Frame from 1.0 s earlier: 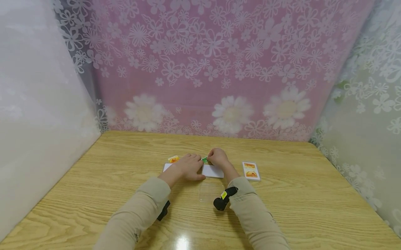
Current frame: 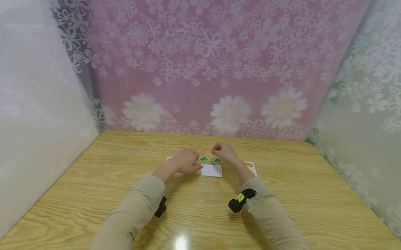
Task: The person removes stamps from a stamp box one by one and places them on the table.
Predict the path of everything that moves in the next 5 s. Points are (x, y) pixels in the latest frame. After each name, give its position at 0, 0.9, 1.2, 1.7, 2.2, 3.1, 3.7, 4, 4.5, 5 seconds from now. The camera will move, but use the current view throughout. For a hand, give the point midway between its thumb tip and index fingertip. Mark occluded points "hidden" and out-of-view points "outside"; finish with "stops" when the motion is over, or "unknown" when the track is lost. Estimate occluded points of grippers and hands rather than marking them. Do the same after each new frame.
clear plastic box lid: (208, 192) (208, 192) (208, 192) (208, 192) (209, 191) (209, 190) (210, 188) (210, 184) (211, 177) (211, 173)
left hand: (203, 164) (199, 159) (202, 168) (206, 180) (207, 187) (208, 191) (207, 187) (209, 183) (209, 179) (209, 175)
right hand: (216, 152) (222, 167) (224, 175) (222, 186) (222, 190) (222, 193) (222, 188) (223, 184) (222, 178) (222, 173)

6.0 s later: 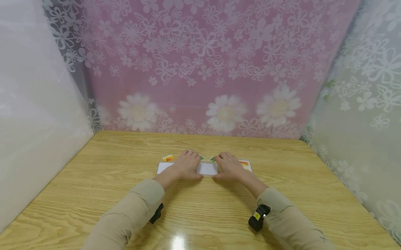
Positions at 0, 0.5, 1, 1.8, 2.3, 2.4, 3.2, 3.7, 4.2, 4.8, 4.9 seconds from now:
right hand: (217, 168) (216, 168) (216, 169) (216, 170) (215, 169) (215, 168) (215, 169) (215, 170) (216, 168) (224, 164) (226, 164)

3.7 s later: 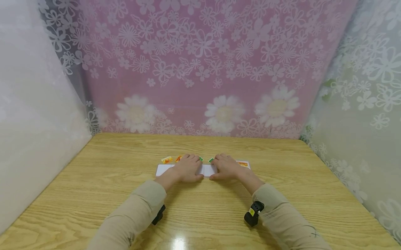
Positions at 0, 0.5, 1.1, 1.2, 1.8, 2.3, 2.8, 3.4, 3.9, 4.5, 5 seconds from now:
left hand: (207, 170) (208, 167) (211, 166) (213, 166) (226, 168) (234, 167) (241, 171) (245, 171) stops
right hand: (214, 171) (215, 169) (223, 165) (225, 165) (240, 165) (249, 167) (247, 169) (249, 169) (249, 170) stops

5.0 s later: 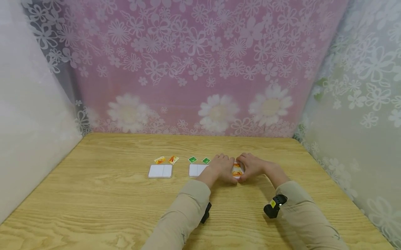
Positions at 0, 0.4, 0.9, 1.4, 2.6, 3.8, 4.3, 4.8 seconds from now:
clear plastic box lid: (237, 168) (238, 168) (237, 168) (238, 168) (238, 168) (237, 169) (237, 167) (248, 168)
right hand: (241, 171) (241, 171) (241, 170) (242, 170) (241, 170) (238, 169) (239, 168) (251, 165)

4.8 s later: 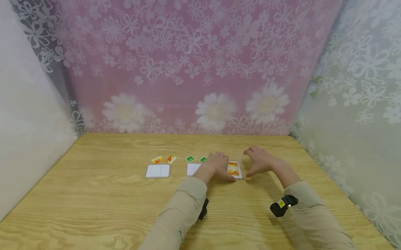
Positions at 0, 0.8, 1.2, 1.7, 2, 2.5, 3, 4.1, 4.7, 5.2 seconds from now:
clear plastic box lid: (246, 167) (252, 171) (253, 172) (252, 174) (252, 176) (253, 179) stops
right hand: (249, 163) (256, 169) (255, 170) (254, 174) (255, 177) (256, 179) (250, 164) (239, 162) stops

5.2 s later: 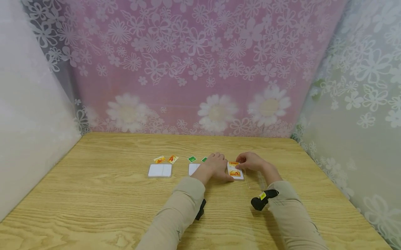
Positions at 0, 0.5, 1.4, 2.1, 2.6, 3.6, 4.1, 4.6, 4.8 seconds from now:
orange and yellow stamp: (234, 165) (234, 164) (233, 164) (234, 163) (241, 160) (232, 152) (225, 153) (225, 157) (225, 157)
right hand: (240, 164) (240, 164) (239, 164) (242, 162) (249, 159) (239, 151) (233, 154) (232, 156) (232, 157)

